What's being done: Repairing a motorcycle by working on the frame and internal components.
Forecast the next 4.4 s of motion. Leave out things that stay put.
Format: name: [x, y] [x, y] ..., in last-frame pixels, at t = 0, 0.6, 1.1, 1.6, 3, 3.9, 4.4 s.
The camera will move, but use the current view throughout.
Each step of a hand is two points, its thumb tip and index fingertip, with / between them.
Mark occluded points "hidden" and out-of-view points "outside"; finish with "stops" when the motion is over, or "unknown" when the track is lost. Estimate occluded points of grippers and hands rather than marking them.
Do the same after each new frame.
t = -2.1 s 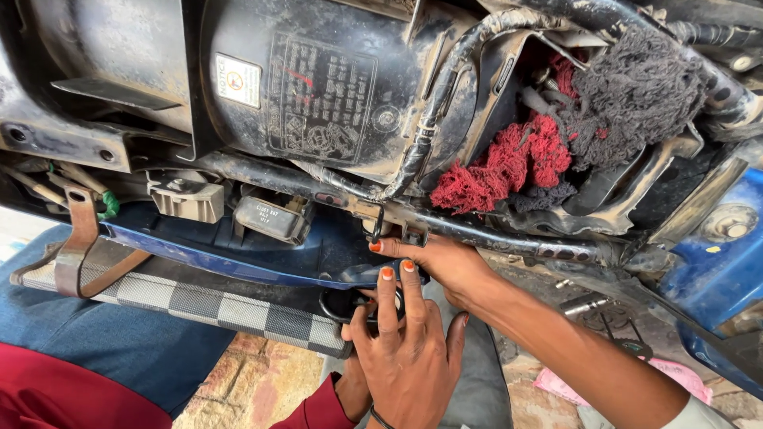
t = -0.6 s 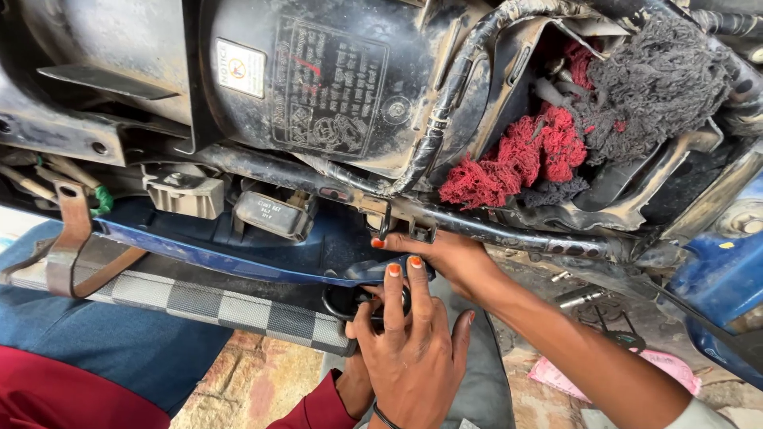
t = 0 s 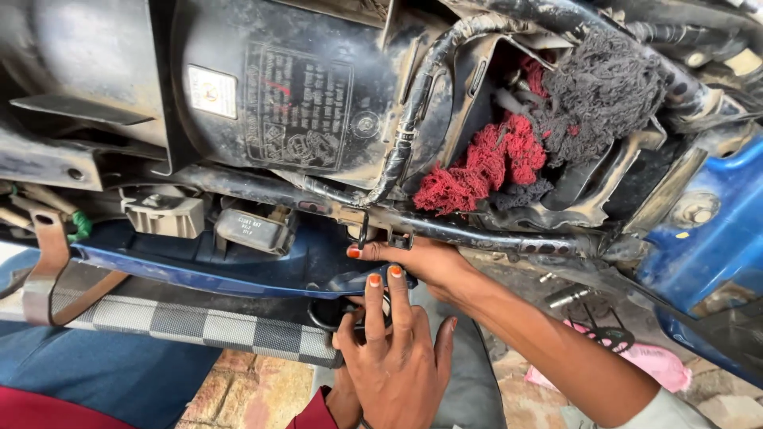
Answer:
left hand: [449, 319]/[409, 317] [445, 344]/[403, 329] [417, 419]/[408, 403] [407, 301]/[401, 283] [647, 39]/[660, 29] unknown
right hand: [364, 251]/[362, 235] [454, 310]/[455, 282] [432, 386]/[430, 378] [397, 338]/[393, 336] unknown

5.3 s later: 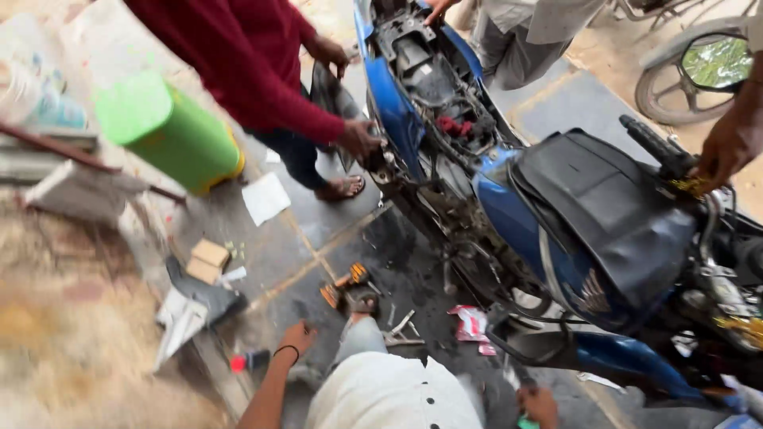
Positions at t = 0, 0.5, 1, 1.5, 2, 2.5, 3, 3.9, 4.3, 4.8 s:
silver open-end wrench: [516, 380] [462, 224] [462, 124] [455, 94] [451, 93] [446, 120] [449, 107] [450, 116] [443, 90] [443, 123]
left hand: [318, 326]/[310, 325] [378, 177]/[376, 162] [427, 123]/[432, 96] [426, 107]/[434, 102] [428, 104]/[439, 100] [428, 105]/[439, 101] [428, 107]/[438, 102] [429, 103]/[439, 98] [431, 102]/[438, 97] [431, 101]/[433, 101]
right hand: [516, 385]/[516, 392] [463, 228]/[467, 227] [461, 130]/[466, 126] [455, 99]/[460, 94] [449, 96]/[453, 90] [448, 127]/[451, 122] [448, 111]/[453, 110] [452, 121]/[456, 119] [443, 96]/[449, 95] [448, 131]/[452, 124]

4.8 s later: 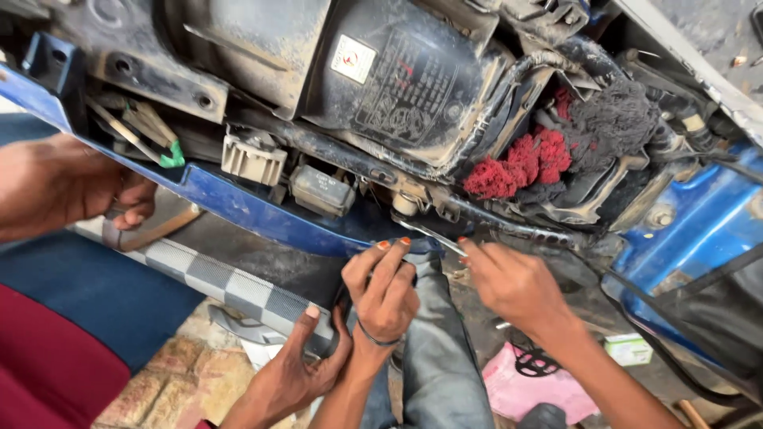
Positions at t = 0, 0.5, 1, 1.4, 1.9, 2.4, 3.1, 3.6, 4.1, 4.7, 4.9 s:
silver open-end wrench: [444, 241] [462, 250] [456, 263] [451, 257] [420, 236] [397, 219] [410, 235] [424, 232] [483, 246] [422, 234] [424, 233]
left hand: [407, 264]/[410, 262] [409, 272]/[394, 276] [394, 276]/[408, 255] [445, 274]/[427, 246] [437, 259]/[417, 247] [435, 258]/[398, 282] [436, 259]/[397, 288] [438, 266]/[396, 281] [406, 276]/[391, 283] [391, 264]/[386, 283] [389, 264]/[384, 284]
right hand: [471, 263]/[465, 240] [484, 271]/[479, 250] [483, 288]/[472, 263] [476, 285]/[470, 264] [438, 255]/[458, 253] [428, 251]/[425, 231] [431, 262]/[450, 258] [455, 258]/[447, 234] [501, 268]/[493, 242] [448, 274]/[433, 244] [451, 272]/[437, 242]

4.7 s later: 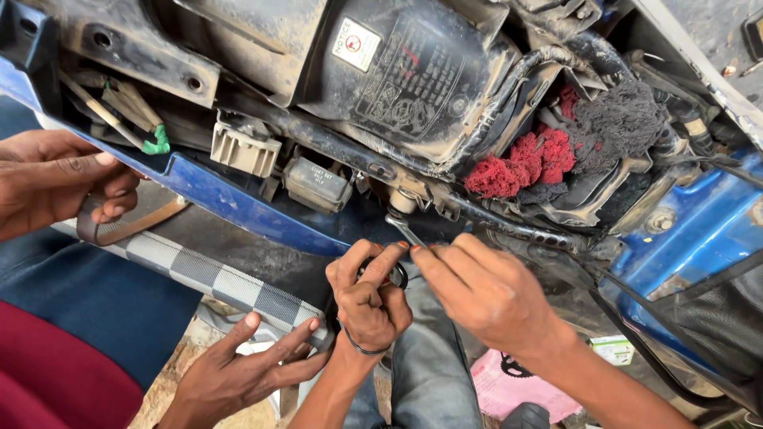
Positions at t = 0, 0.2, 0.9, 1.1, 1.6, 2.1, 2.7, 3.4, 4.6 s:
silver open-end wrench: [412, 238] [415, 238] [461, 257] [459, 253] [420, 240] [452, 254] [420, 240] [438, 235] [433, 229]
left hand: [381, 269]/[375, 290] [379, 268]/[374, 290] [426, 291]/[408, 282] [417, 275]/[414, 275] [424, 284]/[402, 287] [404, 268]/[416, 244] [412, 275]/[408, 267] [425, 267]/[398, 270] [412, 256]/[394, 267]
right hand: [439, 279]/[424, 249] [442, 277]/[428, 248] [491, 274]/[493, 269] [486, 273]/[486, 264] [439, 281]/[431, 255] [474, 279]/[478, 273] [447, 287]/[432, 256] [466, 264]/[468, 253] [463, 254]/[460, 238]

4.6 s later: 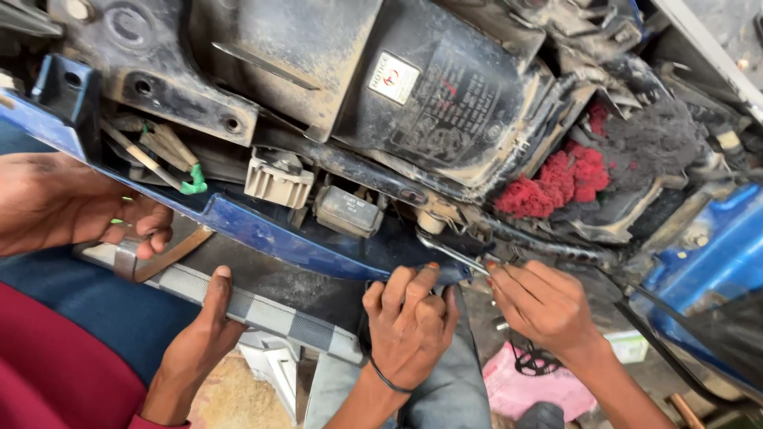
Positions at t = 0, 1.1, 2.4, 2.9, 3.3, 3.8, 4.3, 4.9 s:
silver open-end wrench: [465, 260] [439, 252] [458, 249] [465, 259] [452, 247] [434, 230] [451, 250] [438, 247]
left hand: [448, 289]/[435, 304] [436, 300]/[436, 301] [435, 297]/[431, 300] [437, 296]/[435, 303] [437, 295]/[436, 301] [438, 292]/[438, 301] [441, 291]/[436, 299] [435, 274]/[370, 282]
right hand: [495, 283]/[493, 270] [471, 287]/[468, 273] [482, 272]/[478, 257] [491, 284]/[490, 265] [451, 270]/[453, 259] [452, 273]/[456, 262] [463, 278]/[468, 259] [450, 272]/[457, 258]

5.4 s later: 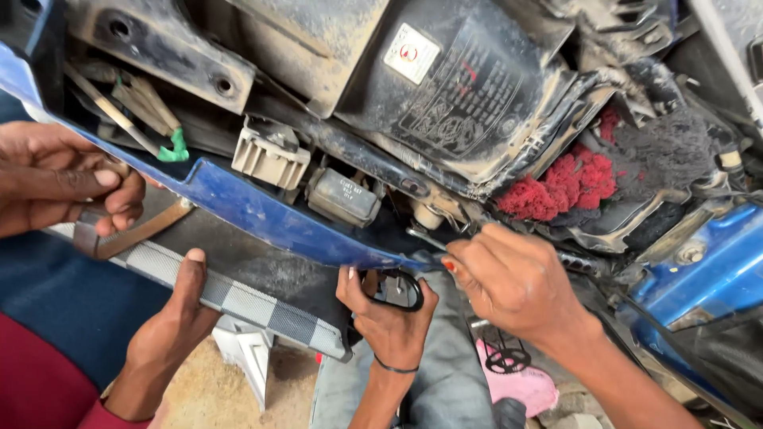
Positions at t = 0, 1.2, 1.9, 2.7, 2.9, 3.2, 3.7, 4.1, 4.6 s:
silver open-end wrench: [432, 242] [550, 284] [447, 252] [441, 243] [454, 254] [494, 264] [421, 258] [418, 251] [414, 242]
left hand: [417, 272]/[350, 265] [435, 286]/[405, 297] [469, 278]/[445, 268] [434, 267]/[438, 266] [437, 269]/[435, 267] [432, 270]/[437, 266] [432, 284]/[427, 276] [435, 281]/[425, 271] [428, 275]/[430, 276]
right hand: [451, 262]/[459, 252] [576, 301]/[581, 287] [472, 287]/[467, 264] [447, 260]/[462, 252] [466, 272]/[482, 265] [514, 283]/[529, 274] [436, 278]/[449, 270] [403, 271]/[420, 263] [421, 269]/[430, 255]

